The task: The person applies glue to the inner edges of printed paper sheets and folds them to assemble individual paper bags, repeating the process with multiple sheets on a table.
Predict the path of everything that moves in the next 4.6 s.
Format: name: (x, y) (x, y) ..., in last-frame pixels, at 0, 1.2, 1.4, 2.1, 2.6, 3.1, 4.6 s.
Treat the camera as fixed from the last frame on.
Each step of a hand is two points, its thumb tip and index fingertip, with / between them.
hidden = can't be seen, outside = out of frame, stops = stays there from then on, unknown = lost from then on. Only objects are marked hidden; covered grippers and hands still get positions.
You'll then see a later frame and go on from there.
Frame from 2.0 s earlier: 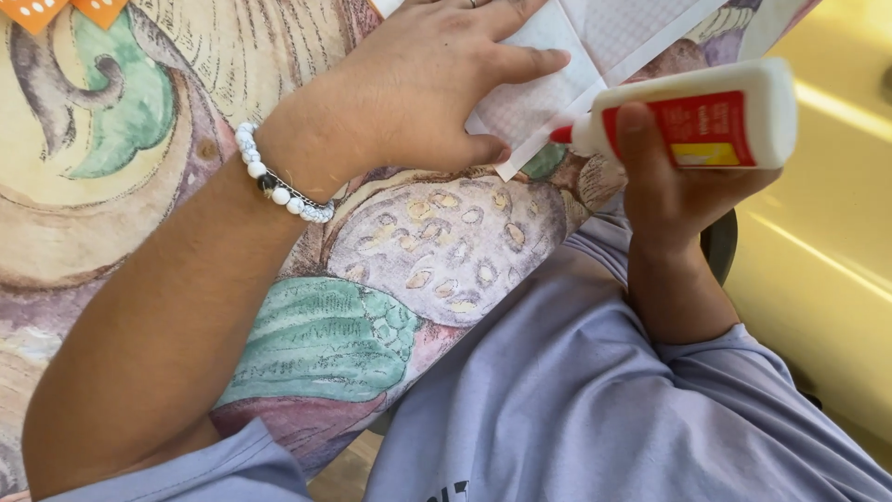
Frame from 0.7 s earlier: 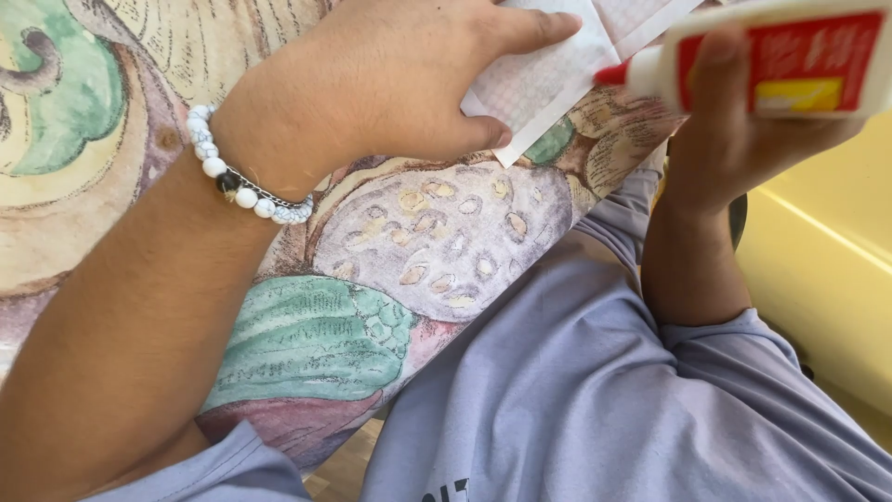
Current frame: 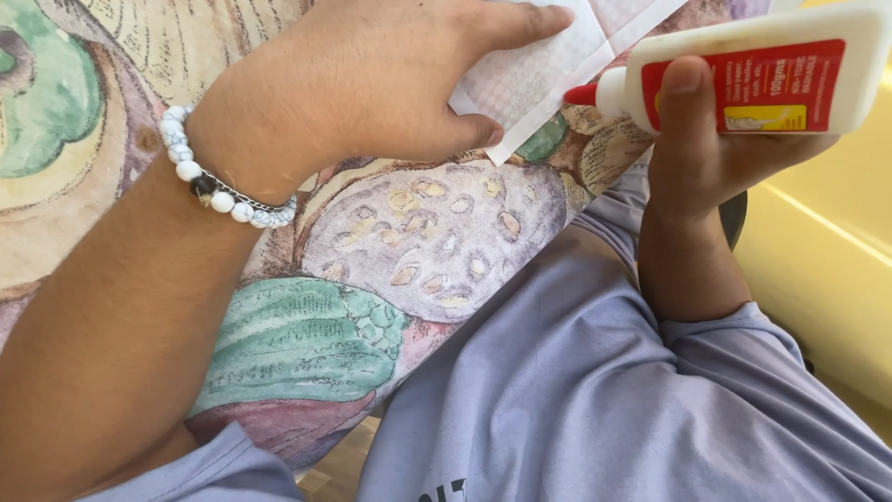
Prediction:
white glue bottle with red label: (739, 81) (866, 55) (890, 68) (672, 122) (674, 153) (714, 109) outside
orange and white printed paper bag sheet: (564, 49) (433, 70) (476, 107) (499, 37) (507, 38) (502, 45) (510, 41)
left hand: (485, 129)/(560, 11) (562, 105)/outside (463, 141)/(481, 49) (525, 159)/(547, 46) (512, 162)/(546, 39) stops
right hand: (703, 51)/(833, 54) outside/(859, 70) outside (626, 126)/(754, 101) (621, 144)/(693, 114) (667, 85)/(747, 63) outside/(786, 7)

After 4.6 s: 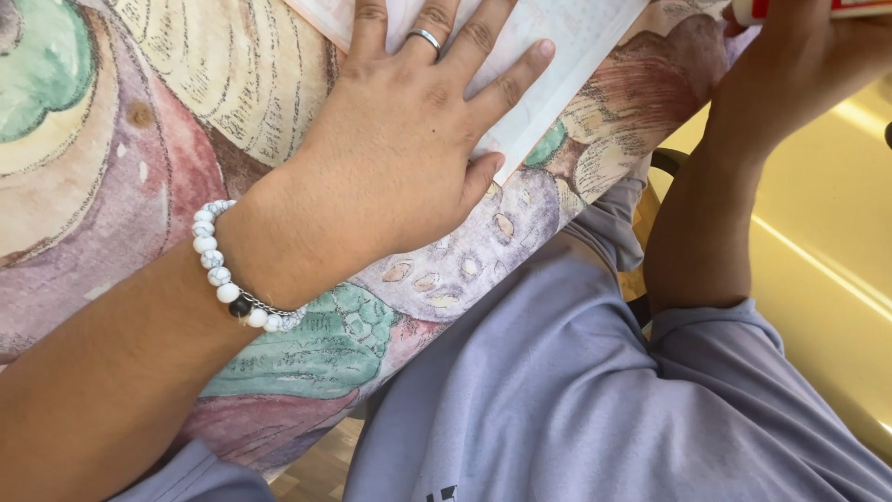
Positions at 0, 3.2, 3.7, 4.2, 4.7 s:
orange and white printed paper bag sheet: (516, 35) (490, 23) (495, 18) (512, 15) (560, 62)
left hand: (506, 159)/(548, 43) (537, 233)/(510, 163) (530, 229)/(511, 160) (529, 228)/(510, 162) (744, 440)/(593, 363)

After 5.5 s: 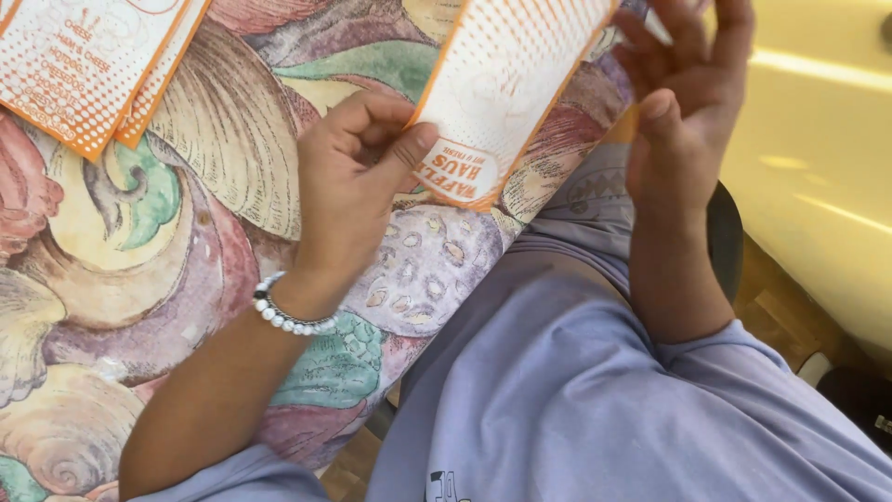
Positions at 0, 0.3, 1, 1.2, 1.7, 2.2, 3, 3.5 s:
orange and white printed paper bag sheet: (509, 77) (529, 66) (445, 138) (434, 146) (446, 147) (443, 142) (411, 156) (460, 92)
left hand: (436, 132)/(422, 127) (429, 144)/(415, 102) (374, 114)/(368, 103) (364, 109)/(356, 100) (363, 100)/(347, 87) (362, 100)/(348, 88) (383, 106)/(360, 97) (277, 74)/(254, 78)
right hand: (650, 110)/outside (528, 36)/outside (515, 77)/outside (506, 89)/outside (545, 63)/outside (556, 53)/outside (404, 111)/(435, 63) (534, 129)/outside

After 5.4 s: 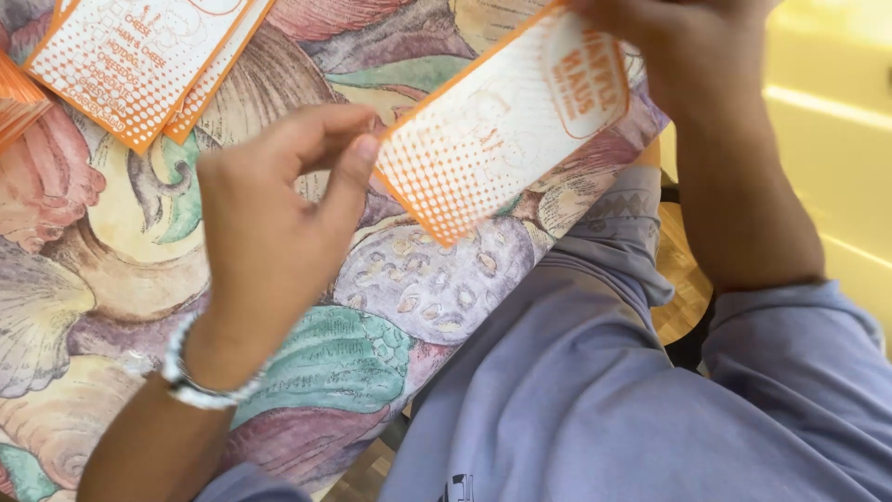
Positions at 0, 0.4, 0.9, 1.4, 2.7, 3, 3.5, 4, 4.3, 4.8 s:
orange and white printed paper bag sheet: (505, 123) (470, 133) (471, 131) (475, 122) outside outside outside hidden hidden hidden
orange and white printed paper bag sheet: (132, 49) (132, 49) (132, 49) (132, 49) (132, 49) (132, 49) (132, 49) (132, 49) (116, 29) (190, 28)
left hand: (382, 136)/(380, 112) (474, 244)/(427, 151) (468, 279)/(416, 178) (482, 280)/(417, 182) unknown
right hand: (580, 7)/(634, 16) (465, 101)/(447, 56) (482, 94)/(463, 56) (566, 26)/outside outside outside outside outside outside (296, 53)/(340, 39)

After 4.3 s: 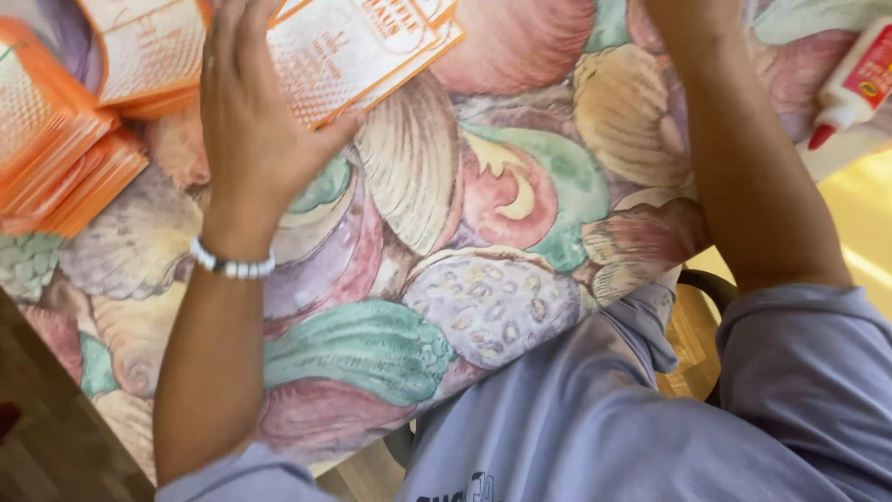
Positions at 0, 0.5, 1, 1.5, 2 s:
orange and white printed paper bag sheet: (334, 49) (363, 50) (361, 53) (374, 64) (338, 128)
left hand: (361, 110)/outside (377, 123)/(309, 4) (368, 83)/(302, 25) (373, 62)/(318, 34) (352, 138)/(333, 117)
right hand: (496, 9)/(507, 32) (444, 95)/(484, 97) (461, 87)/(474, 91) (466, 74)/(470, 70) (476, 75)/(492, 51)

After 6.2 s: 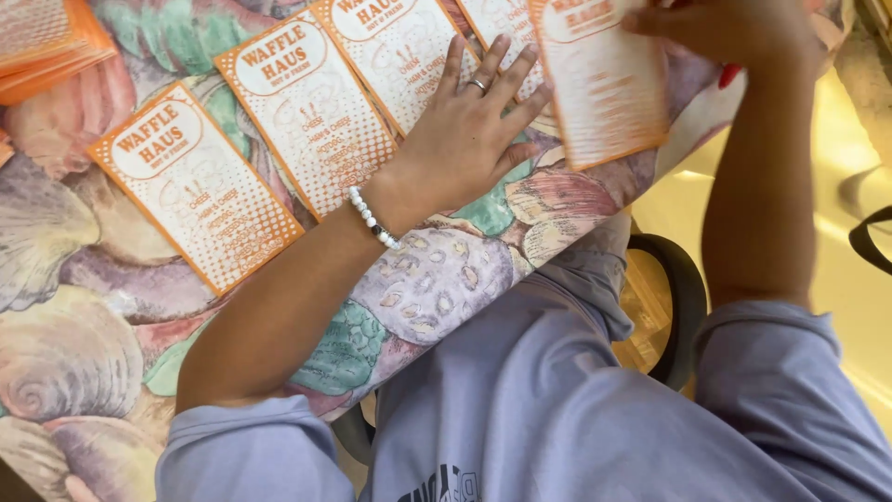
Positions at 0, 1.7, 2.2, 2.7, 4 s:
white glue bottle with red label: (730, 72) hidden hidden (767, 124) (691, 200)
orange and white printed paper bag sheet: (602, 72) (589, 105) (590, 116) (593, 128) (591, 149)
left hand: (549, 149)/(554, 86) (536, 142)/(525, 148) (538, 186)/(532, 163) (551, 191)/(582, 144) (563, 203)/(588, 145)
right hand: (636, 20)/(671, 26) (707, 76)/(725, 97) unknown

